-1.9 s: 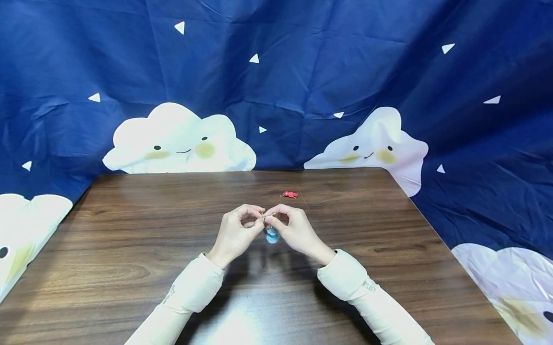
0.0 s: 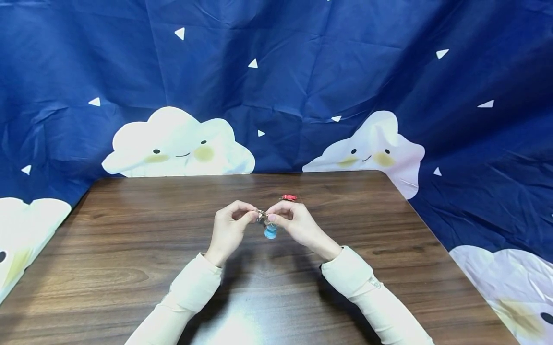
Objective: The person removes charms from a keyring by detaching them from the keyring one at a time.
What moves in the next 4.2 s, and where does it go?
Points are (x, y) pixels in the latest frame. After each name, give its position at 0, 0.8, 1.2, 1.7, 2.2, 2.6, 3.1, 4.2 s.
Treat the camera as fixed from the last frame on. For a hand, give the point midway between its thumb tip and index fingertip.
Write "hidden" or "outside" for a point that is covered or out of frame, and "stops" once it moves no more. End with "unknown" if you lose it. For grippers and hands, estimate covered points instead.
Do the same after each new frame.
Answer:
blue figure charm with gold clasp: (270, 231) (280, 231) stops

